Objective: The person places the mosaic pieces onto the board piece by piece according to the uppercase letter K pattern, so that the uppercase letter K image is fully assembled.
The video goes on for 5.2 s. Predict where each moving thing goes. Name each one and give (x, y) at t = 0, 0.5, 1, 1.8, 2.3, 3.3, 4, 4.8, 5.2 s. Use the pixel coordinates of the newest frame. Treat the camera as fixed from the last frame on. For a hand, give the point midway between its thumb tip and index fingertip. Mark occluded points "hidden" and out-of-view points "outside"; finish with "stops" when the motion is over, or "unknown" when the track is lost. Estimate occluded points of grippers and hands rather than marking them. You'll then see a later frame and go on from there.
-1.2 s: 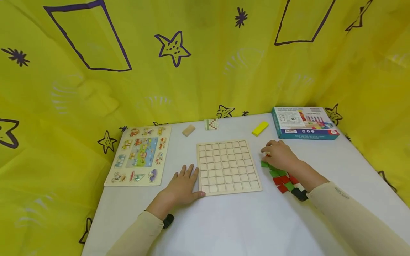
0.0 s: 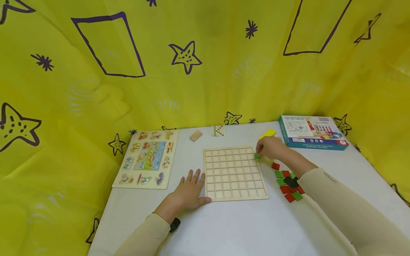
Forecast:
green square tile: (257, 156) (231, 149) (217, 150) (214, 153) stops
green square tile: hidden hidden (293, 167) (293, 167) (293, 167) hidden (293, 166) (282, 156) (258, 149)
right hand: (261, 156) (235, 148) (221, 150) (218, 152) (224, 150) (281, 165) (295, 167) (285, 155) (261, 149)

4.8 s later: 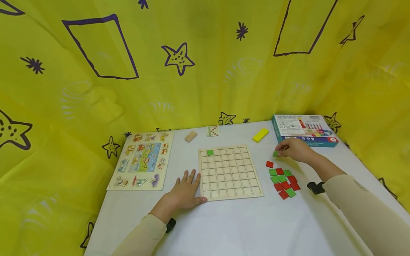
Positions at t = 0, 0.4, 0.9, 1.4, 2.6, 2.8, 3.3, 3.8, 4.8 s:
green square tile: (276, 154) (252, 148) (230, 150) (216, 154) (210, 159) stops
right hand: (279, 154) (255, 148) (233, 149) (219, 154) (214, 158) (214, 158) (239, 151) (271, 157) (291, 174)

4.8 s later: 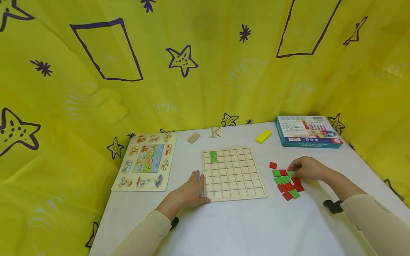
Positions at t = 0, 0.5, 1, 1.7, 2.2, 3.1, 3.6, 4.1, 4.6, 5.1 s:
green square tile: (291, 174) (292, 174) (287, 164) (253, 152) (236, 156) (216, 164) stops
right hand: (294, 175) (295, 174) (290, 164) (257, 152) (240, 155) (220, 162) (218, 165) (218, 165) (234, 158) (256, 160)

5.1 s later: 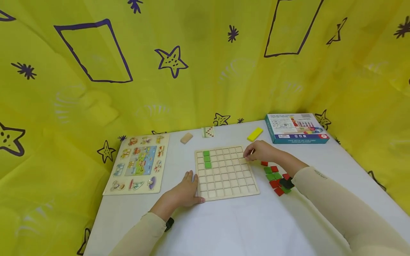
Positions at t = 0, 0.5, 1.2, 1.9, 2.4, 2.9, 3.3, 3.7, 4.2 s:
green square tile: (268, 170) (268, 170) (268, 170) (263, 165) (241, 158) (224, 161) (213, 168) (209, 171) (208, 172)
right hand: (248, 158) (266, 168) (271, 172) (266, 164) (244, 158) (226, 161) (216, 167) (211, 170) (211, 172)

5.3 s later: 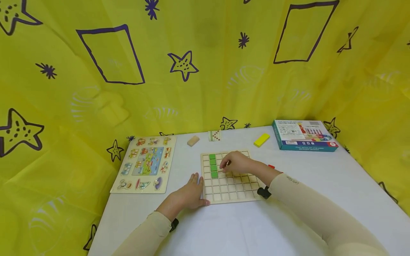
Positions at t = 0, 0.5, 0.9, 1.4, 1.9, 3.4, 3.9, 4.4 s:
green square tile: (276, 183) (276, 183) (276, 183) (276, 183) (275, 183) (229, 171) (220, 178) (216, 181)
right hand: (225, 171) (249, 165) (262, 171) (275, 182) (276, 184) (232, 170) (221, 176) (217, 180)

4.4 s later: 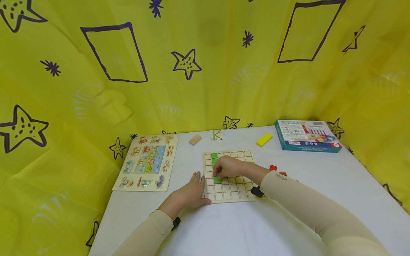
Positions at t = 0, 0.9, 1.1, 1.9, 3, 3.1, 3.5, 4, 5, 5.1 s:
green square tile: (285, 182) (285, 182) (285, 182) (285, 182) (285, 181) (285, 181) (283, 180) (265, 174) (222, 185) (220, 186)
right hand: (219, 179) (218, 181) (220, 180) (261, 171) (288, 183) (288, 183) (285, 181) (267, 172) (224, 184) (222, 186)

